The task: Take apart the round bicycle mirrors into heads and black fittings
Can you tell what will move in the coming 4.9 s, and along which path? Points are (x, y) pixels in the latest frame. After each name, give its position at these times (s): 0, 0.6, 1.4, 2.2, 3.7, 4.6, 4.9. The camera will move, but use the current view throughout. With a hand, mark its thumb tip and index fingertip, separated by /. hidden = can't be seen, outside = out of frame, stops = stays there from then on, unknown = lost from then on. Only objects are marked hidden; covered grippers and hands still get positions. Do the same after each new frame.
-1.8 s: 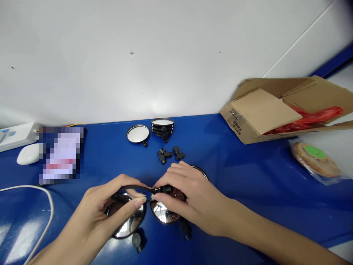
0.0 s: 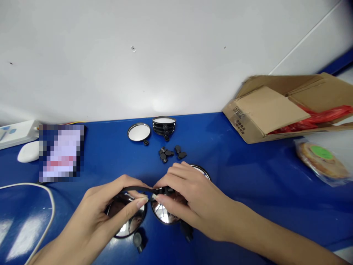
left hand: (143, 201)/(147, 191) (143, 202)/(146, 190) (143, 204)/(147, 192) (141, 207)/(147, 192) (143, 206)/(148, 194) (140, 194)/(136, 194) (145, 200)/(135, 193)
right hand: (155, 196)/(158, 198) (156, 197)/(159, 199) (156, 198)/(158, 199) (156, 198)/(156, 198) (156, 199)/(159, 200) (158, 200)/(159, 187) (158, 202)/(158, 190)

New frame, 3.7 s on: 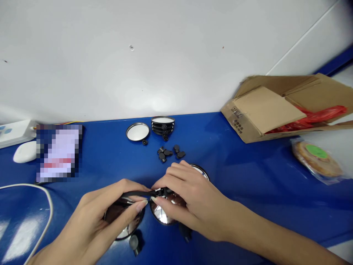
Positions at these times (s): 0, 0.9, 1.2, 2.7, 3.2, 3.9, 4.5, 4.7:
round black-rimmed mirror head: (130, 196) (129, 197) (130, 198) (131, 206) (138, 179) (165, 175) (189, 168) (189, 170)
small black plastic fitting: (166, 192) (166, 191) (166, 192) (161, 206) (170, 187) (190, 180) (210, 171) (208, 171)
left hand: (141, 206)/(147, 194) (138, 194)/(135, 194) (143, 200)/(134, 193) (145, 205)/(140, 203) (136, 182)/(137, 169) (148, 217)/(140, 169) (143, 215)/(143, 178) (144, 214)/(143, 179)
right hand: (154, 199)/(158, 199) (156, 201)/(157, 187) (157, 202)/(157, 190) (153, 217)/(152, 200) (161, 194)/(162, 184) (179, 170)/(187, 186) (198, 157)/(218, 176) (197, 159)/(215, 176)

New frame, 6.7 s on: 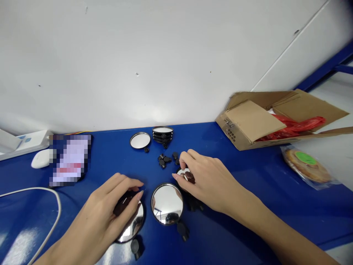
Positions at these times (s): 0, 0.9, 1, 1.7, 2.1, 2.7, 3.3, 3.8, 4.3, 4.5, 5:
round black-rimmed mirror head: (140, 141) (140, 141) (140, 141) (140, 141) (140, 141) (140, 141) (141, 141) (135, 148) (130, 157) (127, 158) (115, 163)
round mirror with black fitting: (167, 204) (167, 201) (164, 196) (159, 187) stops
round mirror with black fitting: (127, 219) hidden hidden (129, 220) (125, 211) stops
left hand: (141, 196)/(145, 189) outside/(182, 224) outside/(180, 218) (139, 234)/(151, 184) (143, 208)/(148, 180) (135, 182)/(138, 159) (136, 176)/(142, 151) (134, 169)/(141, 154) (127, 167)/(142, 152) (128, 168)/(141, 156) (127, 166)/(126, 149)
right hand: (177, 171)/(186, 173) (175, 172)/(184, 171) (175, 171)/(184, 171) (176, 172)/(183, 169) (175, 173)/(184, 172) (179, 158)/(176, 160) (185, 157)/(178, 163) (184, 157)/(179, 163) (180, 157)/(181, 161) (181, 155)/(182, 160) (183, 152)/(188, 156)

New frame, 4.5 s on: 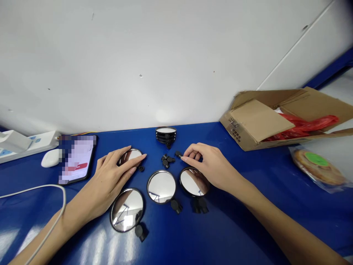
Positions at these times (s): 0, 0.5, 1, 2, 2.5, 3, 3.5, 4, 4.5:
round black-rimmed mirror head: (131, 158) (120, 163) (121, 168) (134, 196) (134, 198) (137, 202) (141, 207) (137, 197) (137, 196)
small black plastic fitting: hidden hidden hidden (171, 187) (170, 188) (168, 190) (168, 195) (166, 190) (166, 191)
left hand: (132, 168)/(145, 156) (131, 166)/(130, 149) (129, 169)/(124, 160) (141, 200)/(152, 191) (139, 201)/(151, 191) (138, 205)/(155, 197) (138, 209)/(160, 197) (148, 193)/(145, 170) (146, 197)/(148, 173)
right hand: (184, 156)/(186, 160) (187, 152)/(191, 156) (189, 143)/(194, 141) (162, 196)/(159, 185) (161, 199)/(160, 188) (161, 200)/(158, 188) (160, 204)/(157, 192) (161, 198)/(157, 188) (161, 197)/(158, 188)

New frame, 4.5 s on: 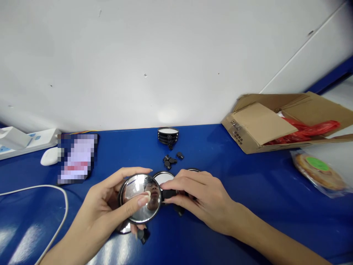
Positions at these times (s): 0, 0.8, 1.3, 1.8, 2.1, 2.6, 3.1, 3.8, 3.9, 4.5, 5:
round black-rimmed mirror head: (141, 198) (150, 189) (158, 186) (197, 170) (199, 179) (198, 181) stops
small black plastic fitting: (169, 194) (177, 200) (188, 199) (212, 171) (204, 192) (195, 200) (194, 200) (198, 203) (199, 204) (203, 207) (203, 207)
left hand: (150, 198)/(151, 174) (153, 212)/(151, 170) (151, 206)/(151, 170) (142, 187)/(148, 172) (137, 182)/(142, 175) (136, 184)/(143, 185) (135, 186)/(144, 190) (135, 188)/(143, 196) (136, 189)/(144, 196) (139, 193)/(149, 201) (141, 195)/(152, 202)
right hand: (165, 199)/(162, 189) (167, 203)/(171, 197) (175, 189)/(170, 184) (200, 171)/(204, 175) (205, 186)/(203, 186) (204, 197)/(201, 190) (183, 220)/(182, 179) (196, 227)/(179, 183) (195, 225)/(178, 181) (182, 168)/(175, 154) (187, 149)/(177, 139)

